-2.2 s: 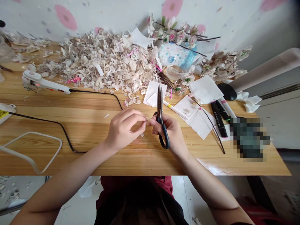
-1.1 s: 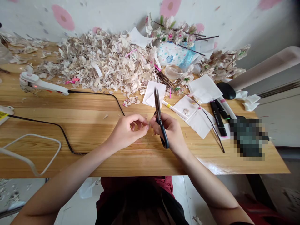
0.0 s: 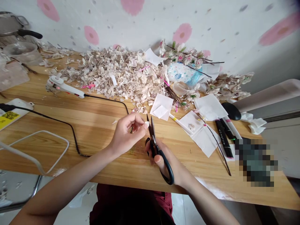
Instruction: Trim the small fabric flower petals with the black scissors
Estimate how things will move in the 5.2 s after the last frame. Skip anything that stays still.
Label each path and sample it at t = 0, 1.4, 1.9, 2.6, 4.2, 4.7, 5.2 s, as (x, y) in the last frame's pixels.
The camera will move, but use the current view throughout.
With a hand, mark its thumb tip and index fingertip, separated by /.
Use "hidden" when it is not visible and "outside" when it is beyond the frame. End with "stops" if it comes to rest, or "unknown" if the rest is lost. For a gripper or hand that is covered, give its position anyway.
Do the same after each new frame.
black scissors: (154, 142) (155, 143) (154, 144) (154, 145) outside hidden hidden
small white fabric petal: (147, 124) (149, 125) (147, 126) (148, 143) stops
left hand: (149, 125)/(142, 129) (150, 127)/(144, 131) (148, 127)/(143, 130) (145, 124)/(137, 129) (147, 125)/(148, 129) (138, 117)/(141, 119) (146, 105)/(150, 101)
right hand: (157, 158)/(146, 153) (161, 162)/(148, 156) (161, 162)/(153, 160) (158, 164)/(158, 163) (264, 175)/(224, 165) unknown

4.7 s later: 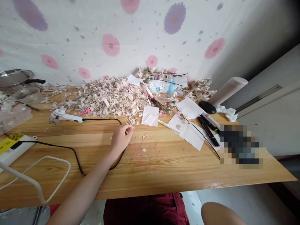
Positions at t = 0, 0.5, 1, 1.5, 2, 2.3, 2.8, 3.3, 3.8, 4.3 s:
black scissors: (242, 153) (246, 171) (178, 116) (162, 124) (161, 125) (162, 125) (159, 128) stops
small white fabric petal: hidden hidden hidden (144, 126) (148, 132) (150, 134) (149, 134) (149, 136) stops
folded white paper square: (150, 116) (150, 116) (150, 116) (152, 129) (150, 126) stops
left hand: (131, 128)/(134, 130) (136, 117)/(139, 114) (138, 107)/(139, 105) (145, 124)/(145, 123) (147, 129)/(146, 129) (149, 132)/(147, 133) (150, 133)/(150, 136) (151, 137)/(148, 140) (151, 138)/(150, 141) (152, 136)/(151, 140)

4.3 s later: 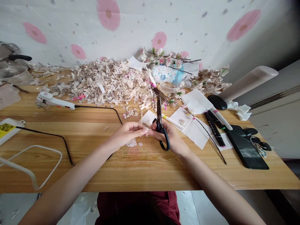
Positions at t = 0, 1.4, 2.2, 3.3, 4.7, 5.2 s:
black scissors: (159, 123) (149, 137) (149, 139) stops
small white fabric petal: (147, 132) (144, 122) (140, 123) (136, 125) (135, 121) (135, 121)
left hand: (150, 131)/(148, 134) (143, 121)/(142, 125) (141, 123)/(140, 126) (136, 124)/(134, 127) (134, 123)/(134, 122) (135, 122)/(135, 121)
right hand: (146, 133)/(153, 131) (149, 149)/(143, 149) (151, 151)/(149, 155) (151, 155)/(152, 157) (150, 154)/(155, 156) (150, 153)/(155, 155)

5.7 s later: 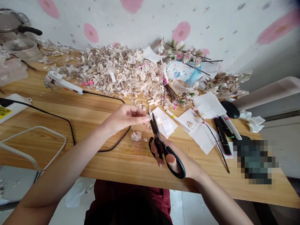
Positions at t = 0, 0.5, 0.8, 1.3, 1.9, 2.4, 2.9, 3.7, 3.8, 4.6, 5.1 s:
black scissors: (158, 139) (158, 138) (157, 140) (158, 145) (159, 132) (157, 135) (163, 129) (165, 129) (165, 129) (158, 139) (157, 139)
small white fabric petal: (150, 117) (149, 120) (147, 122) (141, 128) (148, 142) (150, 145) (153, 137) (153, 136) (154, 135) (149, 122) (148, 122)
left hand: (150, 121)/(148, 121) (151, 124)/(148, 124) (149, 127)/(143, 126) (142, 132)/(140, 133) (151, 146)/(146, 145) (151, 149)/(146, 147) (154, 143)/(151, 141) (154, 138)/(151, 138) (156, 137)/(152, 137) (151, 123)/(145, 124) (151, 124)/(143, 125)
right hand: (173, 159)/(158, 156) (168, 158)/(158, 155) (165, 159)/(159, 156) (160, 160)/(163, 159) (148, 142)/(151, 142) (147, 147)/(153, 145) (152, 138)/(155, 140) (154, 137)/(157, 138) (154, 136)/(157, 138) (164, 155)/(154, 152) (162, 155)/(153, 152)

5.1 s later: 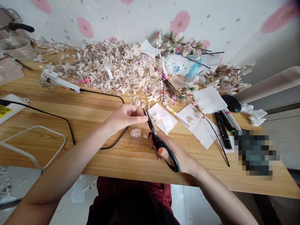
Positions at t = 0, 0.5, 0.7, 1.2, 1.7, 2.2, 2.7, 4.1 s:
black scissors: (155, 136) (156, 136) (159, 130) (166, 124) (164, 125) (199, 113) (191, 109) (172, 118)
small white fabric petal: (147, 119) (146, 119) (149, 121) (154, 133) (155, 135) hidden hidden hidden
left hand: (149, 120)/(142, 122) (149, 120)/(143, 122) (150, 123)/(146, 124) (153, 136)/(152, 136) (155, 137)/(151, 136) (137, 142)/(139, 133) (143, 123)/(145, 119) (135, 110)/(138, 108)
right hand: (161, 151)/(152, 149) (158, 150)/(156, 150) (155, 136)/(157, 142) (154, 131)/(157, 134) (154, 135)/(157, 139) (193, 118)/(200, 122) (181, 110)/(182, 114) (165, 119)/(166, 121)

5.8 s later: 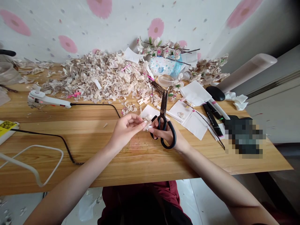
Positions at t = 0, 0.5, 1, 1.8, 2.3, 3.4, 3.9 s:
black scissors: (163, 116) (165, 115) (165, 116) (158, 126) (163, 120) stops
left hand: (148, 124)/(142, 122) (148, 124)/(141, 123) (153, 131)/(147, 122) (146, 129)/(147, 123) (145, 128)/(146, 126) (146, 129)/(143, 130) (148, 129)/(135, 129)

